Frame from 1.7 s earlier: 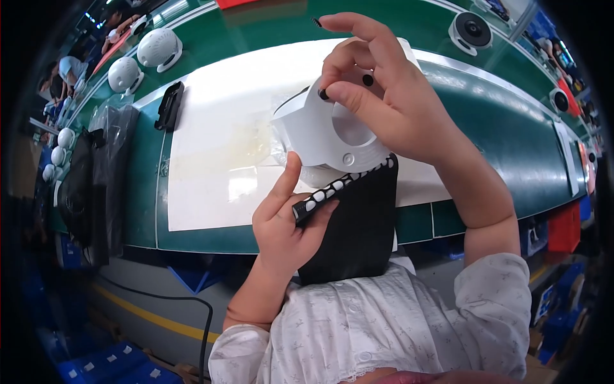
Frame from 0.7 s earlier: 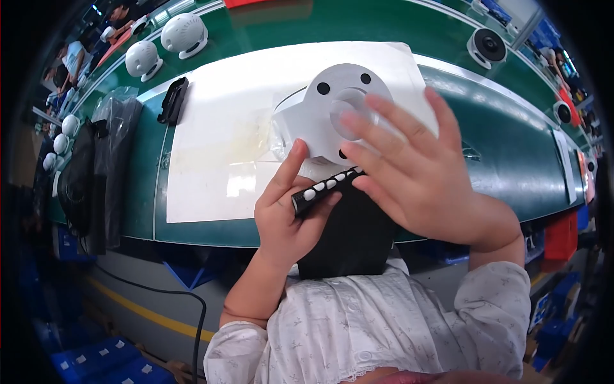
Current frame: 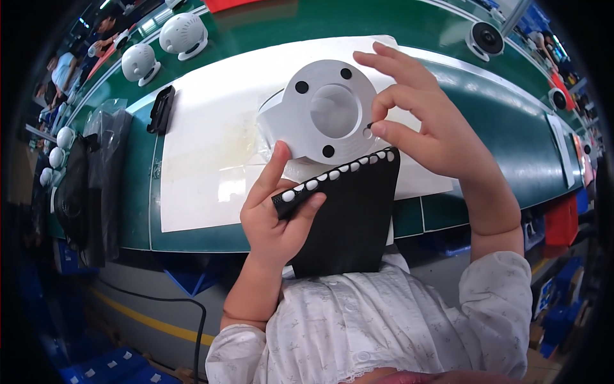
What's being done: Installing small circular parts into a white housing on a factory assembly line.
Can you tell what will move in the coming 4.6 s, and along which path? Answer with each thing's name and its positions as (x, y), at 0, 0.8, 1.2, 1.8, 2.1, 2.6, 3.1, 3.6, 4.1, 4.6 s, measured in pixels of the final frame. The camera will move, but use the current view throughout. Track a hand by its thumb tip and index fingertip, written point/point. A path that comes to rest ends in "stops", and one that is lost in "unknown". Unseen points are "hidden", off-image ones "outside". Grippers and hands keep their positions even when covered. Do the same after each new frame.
black sheet of adhesive pads: (343, 211) (334, 216) (335, 221) (330, 209) (328, 204) (330, 208) (325, 210) (333, 206) (337, 209) (338, 215)
small white fan: (319, 113) (319, 113) (301, 117) outside stops
small white fan: (183, 35) (183, 35) (183, 35) (183, 35) (183, 35) (229, 6) (244, 63) (325, 108) stops
round black rubber pad: (369, 126) (355, 139) (372, 133) hidden hidden hidden hidden hidden hidden hidden
left hand: (318, 197)/(304, 187) (307, 200)/(294, 193) (310, 212)/(289, 217) (305, 213)/(298, 204) (302, 214)/(295, 199) (307, 215)/(298, 208) (300, 213)/(289, 204) (297, 200)/(286, 186) (305, 202)/(293, 198) (310, 206)/(297, 211)
right hand: (385, 125)/(386, 121) (380, 156)/(372, 136) (360, 81)/(343, 84) (376, 36)/(381, 34) (369, 42)/(378, 40) (247, 46)/(249, 27) (318, 33)/(320, 36) (368, 197)/(365, 144) (367, 187)/(367, 174) (375, 179)/(372, 171)

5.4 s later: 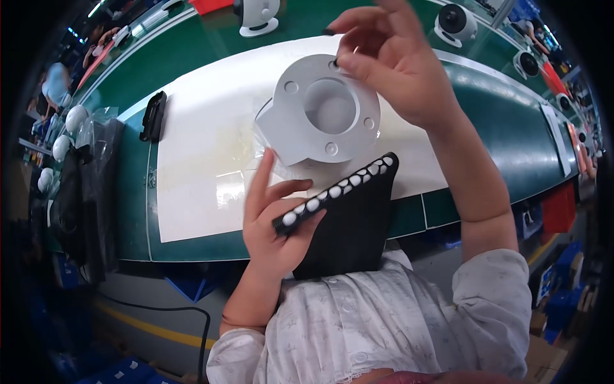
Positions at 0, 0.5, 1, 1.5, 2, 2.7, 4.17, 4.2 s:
round black rubber pad: (328, 32) (311, 52) (315, 39) (299, 91) stops
round black rubber pad: hidden (312, 6) (300, 14) (289, 22) (311, 76) (337, 150) (334, 156) (334, 156)
right hand: (353, 66)/outside (339, 82)/(316, 21) (350, 66)/(336, 3) (316, 88)/(295, 26) (339, 108)/(317, 87) (350, 146)/(354, 142) (398, 150)/(384, 133) (401, 156)/(384, 137)

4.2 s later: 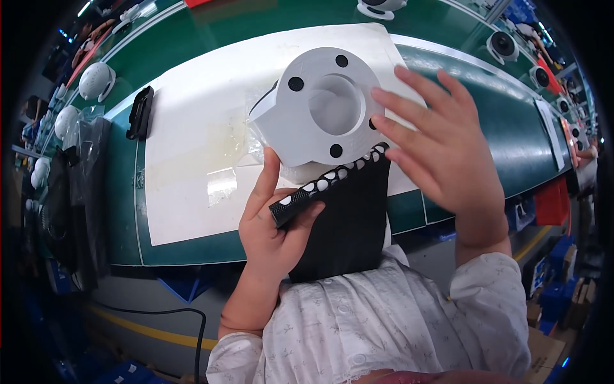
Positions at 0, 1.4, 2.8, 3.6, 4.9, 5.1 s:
black sheet of adhesive pads: (343, 216) (354, 221) (328, 217) (330, 224) stops
small white fan: (319, 108) (410, 2) (460, 22) stops
round black rubber pad: hidden hidden hidden hidden (301, 52) (338, 62)
left hand: (317, 206)/(303, 200) (319, 241)/(313, 226) (303, 215)/(284, 192) (303, 218)/(293, 219) (312, 217)/(295, 211) (313, 215)/(296, 209)
right hand: (406, 151)/(389, 132) (383, 23)/(390, 22) (361, 191)/(360, 167) (368, 190)/(366, 188) (315, 70)/outside (285, 71)/(253, 10)

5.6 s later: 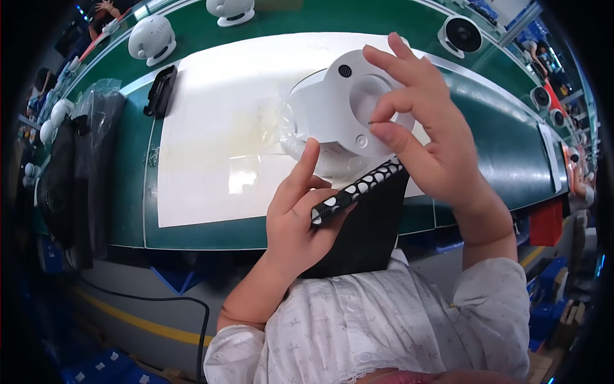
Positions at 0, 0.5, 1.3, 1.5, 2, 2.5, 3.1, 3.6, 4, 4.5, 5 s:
black sheet of adhesive pads: (363, 221) (362, 221) (364, 213) (364, 212) (364, 213) (364, 212) (371, 210) (372, 208) (371, 207) (364, 210) (366, 215)
small white fan: (349, 108) (349, 108) (349, 108) (349, 108) (349, 108) (349, 108) (418, 11) (426, 22) stops
small white fan: (231, 9) (231, 9) (231, 9) (231, 9) (231, 9) (231, 9) (231, 9) (231, 9) outside (383, 92) outside
round black rubber pad: (371, 123) (358, 142) (358, 139) (358, 139) (358, 139) (358, 139) hidden hidden hidden hidden hidden
left hand: (342, 203)/(332, 194) (345, 204)/(337, 189) (344, 200)/(334, 195) (343, 200)/(333, 195) (342, 202)/(334, 197) (341, 200)/(332, 197) (342, 219)/(321, 206) (341, 227)/(338, 210) (340, 222)/(331, 208) (337, 213)/(329, 193) (341, 219)/(335, 201)
right hand: (385, 125)/(376, 107) (370, 139)/(371, 137) (410, 123)/(412, 116) (403, 130)/(407, 127) (404, 141)/(410, 133) (416, 119)/(421, 81) (401, 19)/(402, 16) (358, 32)/(363, 34) (346, 10)/(354, 3) (393, 91)/(380, 86) (376, 23)/(369, 20)

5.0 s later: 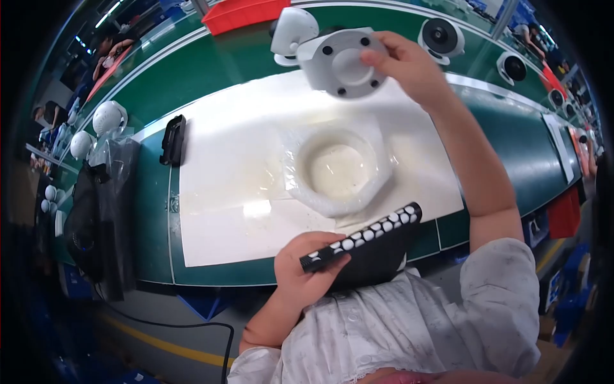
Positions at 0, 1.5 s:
small white fan: (342, 63) (396, 24)
small white fan: (294, 35) (319, 34)
right hand: (364, 54)/(358, 51) (312, 40)/(316, 30)

